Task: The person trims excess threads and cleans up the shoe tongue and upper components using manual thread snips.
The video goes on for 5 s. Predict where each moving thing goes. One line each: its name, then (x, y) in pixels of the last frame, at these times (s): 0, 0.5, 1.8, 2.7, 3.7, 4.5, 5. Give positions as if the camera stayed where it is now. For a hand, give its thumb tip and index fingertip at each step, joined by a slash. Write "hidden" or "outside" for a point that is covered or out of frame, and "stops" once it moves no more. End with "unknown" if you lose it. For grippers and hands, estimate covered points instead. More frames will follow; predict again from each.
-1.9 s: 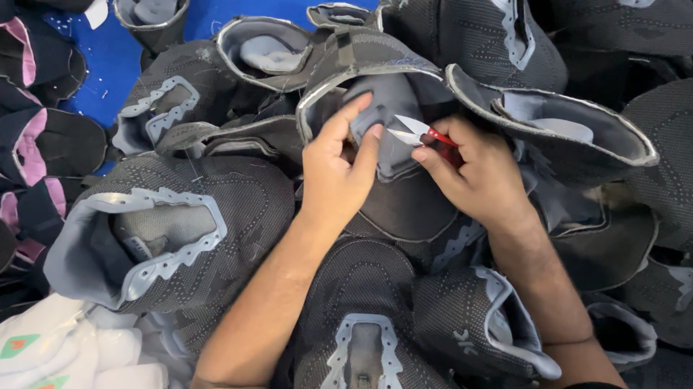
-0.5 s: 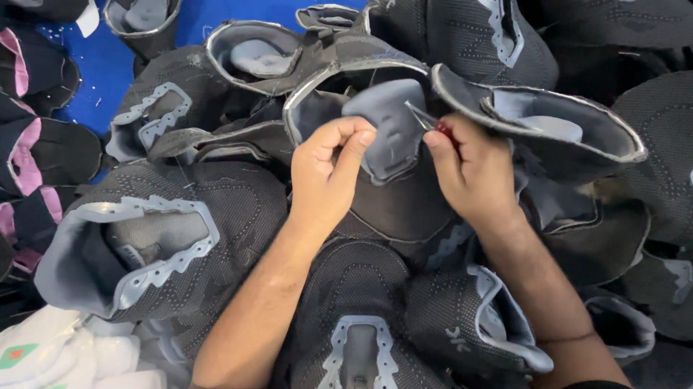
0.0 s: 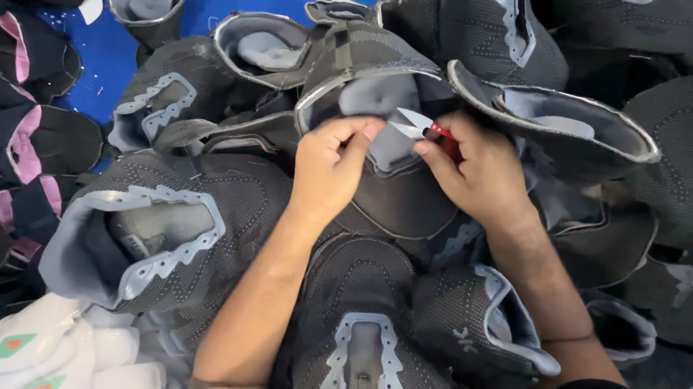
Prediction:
red thread snips: (428, 129) (423, 134) (430, 140) (424, 138) (434, 128) (423, 141) (446, 128)
left hand: (370, 132)/(378, 124) (371, 130)/(383, 137) (375, 137)/(383, 99) (382, 133)/(378, 117) (394, 140)/(383, 102) (383, 136)/(381, 133) (387, 176)/(376, 138)
right hand: (417, 148)/(435, 134) (413, 153)/(430, 133) (413, 153)/(440, 143) (411, 153)/(440, 142) (420, 145)/(443, 140) (406, 158)/(440, 149) (437, 137)/(451, 133)

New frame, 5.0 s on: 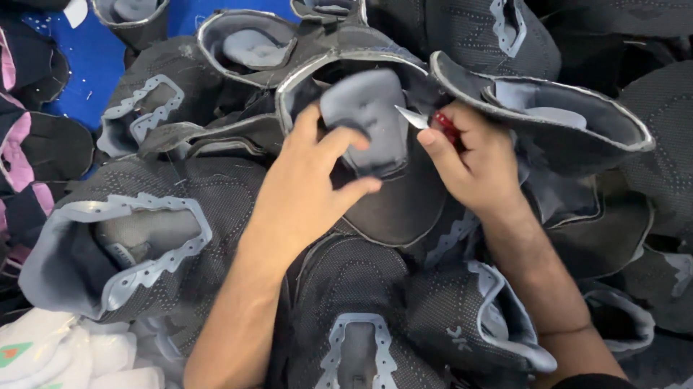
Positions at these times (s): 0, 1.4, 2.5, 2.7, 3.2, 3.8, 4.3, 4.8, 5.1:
red thread snips: (433, 123) (401, 165) (392, 174) (391, 177) (412, 147) (418, 168) (414, 174) (402, 171) (407, 172)
left hand: (373, 174)/(361, 136) (363, 161)/(364, 150) (360, 154)/(363, 152) (364, 159)/(368, 156) (376, 214)/(363, 175) (375, 203)/(367, 176) (366, 160)/(364, 155) (359, 141)/(361, 144) (361, 165)/(364, 147)
right hand: (424, 132)/(439, 127) (394, 180)/(419, 165) (380, 189)/(416, 181) (377, 191)/(412, 185) (401, 155)/(424, 157) (408, 182)/(434, 173) (402, 184)/(435, 178) (389, 184)/(423, 178) (395, 185)/(429, 181)

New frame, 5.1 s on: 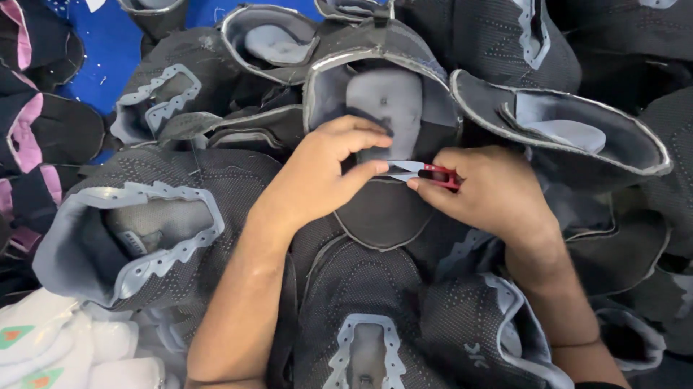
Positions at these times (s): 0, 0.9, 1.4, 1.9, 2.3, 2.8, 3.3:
red thread snips: (424, 173) (424, 169) (445, 165) (500, 148) (529, 137) (506, 157) (455, 202)
black shoe upper with grey tongue: (383, 134) (382, 135) (381, 131) (389, 127) (406, 134) (396, 133) (369, 139)
left hand: (381, 162)/(386, 144) (372, 157)/(376, 155) (340, 124)/(342, 121) (322, 100)/(302, 58) (423, 192)/(407, 108) (347, 127)/(373, 105) (379, 143)/(377, 117)
right hand: (411, 185)/(446, 183) (411, 183)/(444, 176) (423, 174)/(460, 168) (462, 132)/(494, 151) (484, 119)/(508, 143) (457, 144)/(494, 158) (422, 203)/(465, 191)

